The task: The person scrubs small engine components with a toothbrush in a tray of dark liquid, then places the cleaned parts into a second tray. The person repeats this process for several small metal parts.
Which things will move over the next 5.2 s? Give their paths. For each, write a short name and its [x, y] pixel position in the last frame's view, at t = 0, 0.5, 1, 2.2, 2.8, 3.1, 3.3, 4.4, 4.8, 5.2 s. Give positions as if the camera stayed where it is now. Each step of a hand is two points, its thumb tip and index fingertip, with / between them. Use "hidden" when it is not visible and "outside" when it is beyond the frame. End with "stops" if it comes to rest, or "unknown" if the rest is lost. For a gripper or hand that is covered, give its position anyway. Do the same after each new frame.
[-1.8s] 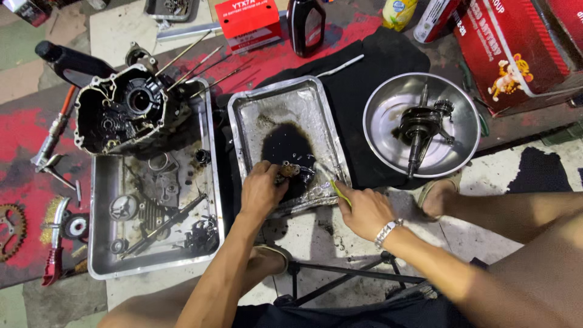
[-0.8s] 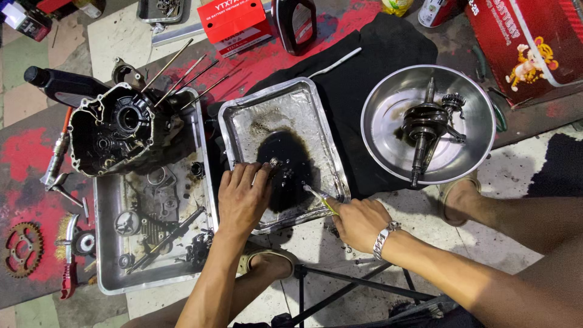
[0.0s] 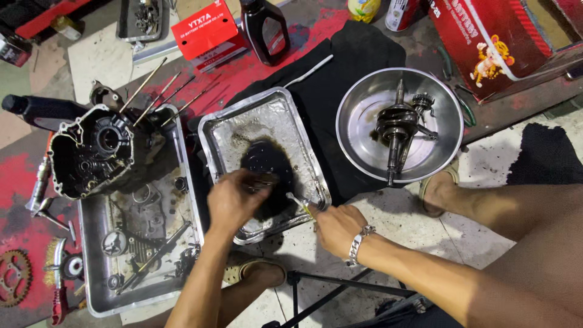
green and white toothbrush: [304, 207] [304, 198] [294, 215] [293, 217] [308, 211] [304, 199] [298, 200] [280, 224] [278, 219] [274, 227]
brownish metal bracket part: [258, 184] [364, 146] stops
small black cylindrical gear: [180, 184] [180, 184] [180, 184] [179, 185] [197, 186] [245, 207] [255, 209] stops
left hand: [266, 191]/[254, 178] [369, 156]/[358, 141] [271, 217]/[267, 212] [195, 188]/[188, 195] [204, 197]/[199, 196] [247, 211]/[245, 209] [259, 213]/[256, 211] [267, 210]/[259, 202] stops
right hand: [323, 227]/[314, 206] [332, 229]/[331, 227] [309, 229]/[297, 207] [306, 231]/[298, 210] [321, 226]/[314, 206] [315, 215]/[307, 193] [310, 216]/[302, 193] [288, 246]/[284, 220] [283, 237]/[278, 213] [280, 247]/[277, 222]

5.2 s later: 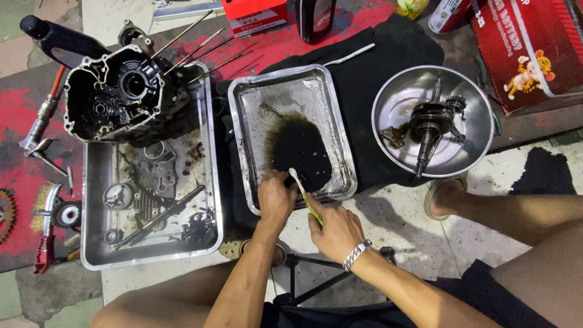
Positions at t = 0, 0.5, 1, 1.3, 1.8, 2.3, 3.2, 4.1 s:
green and white toothbrush: [307, 199] [309, 186] [316, 191] [314, 194] [311, 199] [311, 191] [314, 190] [329, 192]
right hand: [312, 218]/[308, 194] [312, 201]/[311, 181] [318, 207]/[316, 187] [319, 209]/[316, 191] [315, 219]/[313, 200] [315, 208]/[314, 194] [316, 204]/[315, 188] [326, 205]/[326, 186]

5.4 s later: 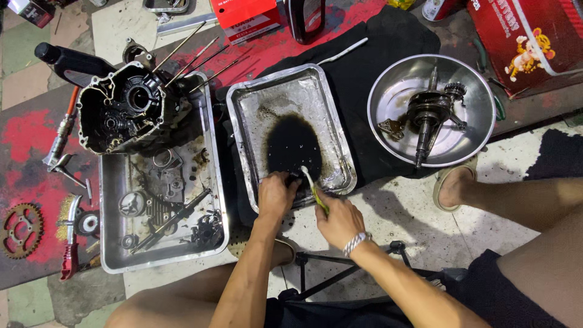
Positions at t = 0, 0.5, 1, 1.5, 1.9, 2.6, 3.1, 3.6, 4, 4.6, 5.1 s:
right hand: [319, 208]/[319, 190] [319, 208]/[318, 189] [317, 212]/[315, 193] [310, 211]/[308, 190] [313, 210]/[311, 188] [317, 220]/[315, 197] [318, 206]/[317, 189] [326, 203]/[326, 192] [319, 209]/[318, 194] [314, 196]/[315, 181] [316, 203]/[315, 187]

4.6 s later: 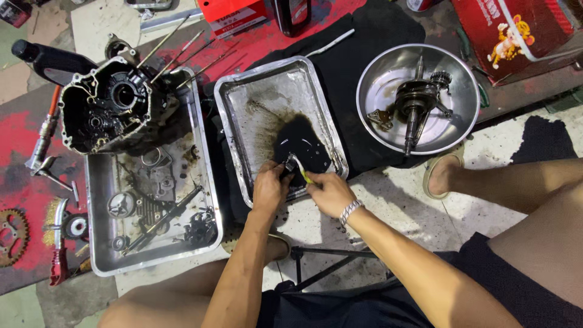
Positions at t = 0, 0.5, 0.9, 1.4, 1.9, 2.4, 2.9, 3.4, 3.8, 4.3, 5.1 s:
green and white toothbrush: [305, 176] [308, 184] [322, 187] [318, 182] [313, 193] [307, 185] [301, 182] [311, 192] [309, 194] [305, 184] [315, 192]
left hand: [290, 177]/[284, 171] [291, 180]/[284, 171] [290, 180]/[285, 169] [291, 180]/[275, 156] [292, 179]/[282, 163] [291, 180]/[284, 163] [291, 180]/[284, 164] [292, 180]/[283, 164] [294, 180]/[282, 169] stops
right hand: [309, 188]/[309, 173] [311, 195]/[309, 179] [321, 197]/[319, 183] [324, 199]/[321, 179] [320, 211]/[319, 191] [315, 205]/[311, 182] [305, 197]/[301, 175] [318, 211]/[316, 190] [316, 218]/[315, 193] [312, 208]/[310, 182] [321, 215]/[324, 191]

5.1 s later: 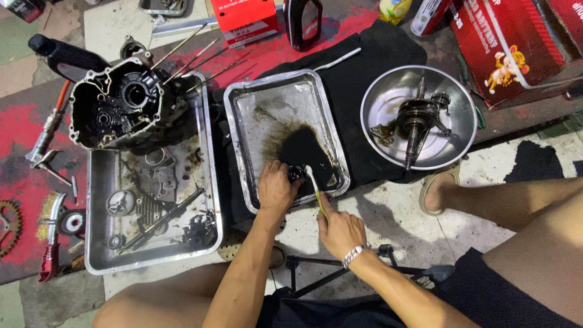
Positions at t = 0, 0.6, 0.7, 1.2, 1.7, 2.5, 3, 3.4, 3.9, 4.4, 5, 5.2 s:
green and white toothbrush: [318, 193] [317, 190] [314, 183] [316, 186] [313, 179] [315, 192] [316, 196] [311, 185] [318, 192] [312, 184] stops
left hand: [301, 182]/[287, 172] [299, 181]/[292, 165] [300, 178]/[290, 170] [303, 178]/[289, 169] [303, 177]/[290, 170] [299, 179]/[291, 169] [298, 179]/[290, 169] [298, 180]/[291, 167] [300, 179]/[290, 170] [299, 179]/[289, 171] [297, 175]/[294, 159] [297, 174]/[293, 160]
right hand: [322, 216]/[326, 194] [321, 211]/[323, 187] [317, 205]/[321, 181] [319, 211]/[324, 189] [315, 197]/[318, 175] [319, 215]/[319, 189] [321, 217]/[322, 195] [317, 202]/[314, 180] [324, 212]/[321, 188] [317, 204]/[316, 182] [322, 209]/[322, 189] [318, 205]/[319, 184]

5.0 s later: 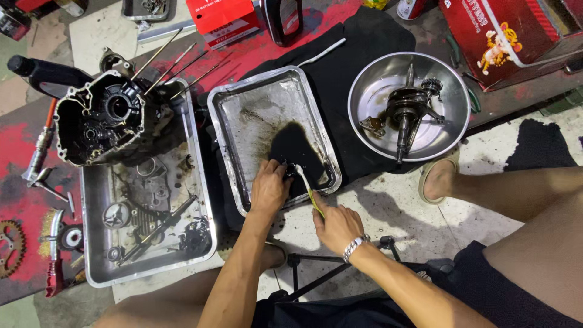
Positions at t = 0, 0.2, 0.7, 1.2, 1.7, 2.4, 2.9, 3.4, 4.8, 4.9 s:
right hand: [317, 215]/[317, 193] [313, 211]/[313, 188] [319, 206]/[317, 181] [317, 203]/[315, 181] [318, 204]/[313, 182] [314, 204]/[313, 180] [317, 212]/[316, 191] [313, 205]/[313, 183] [310, 208]/[310, 184] [312, 217]/[314, 192]

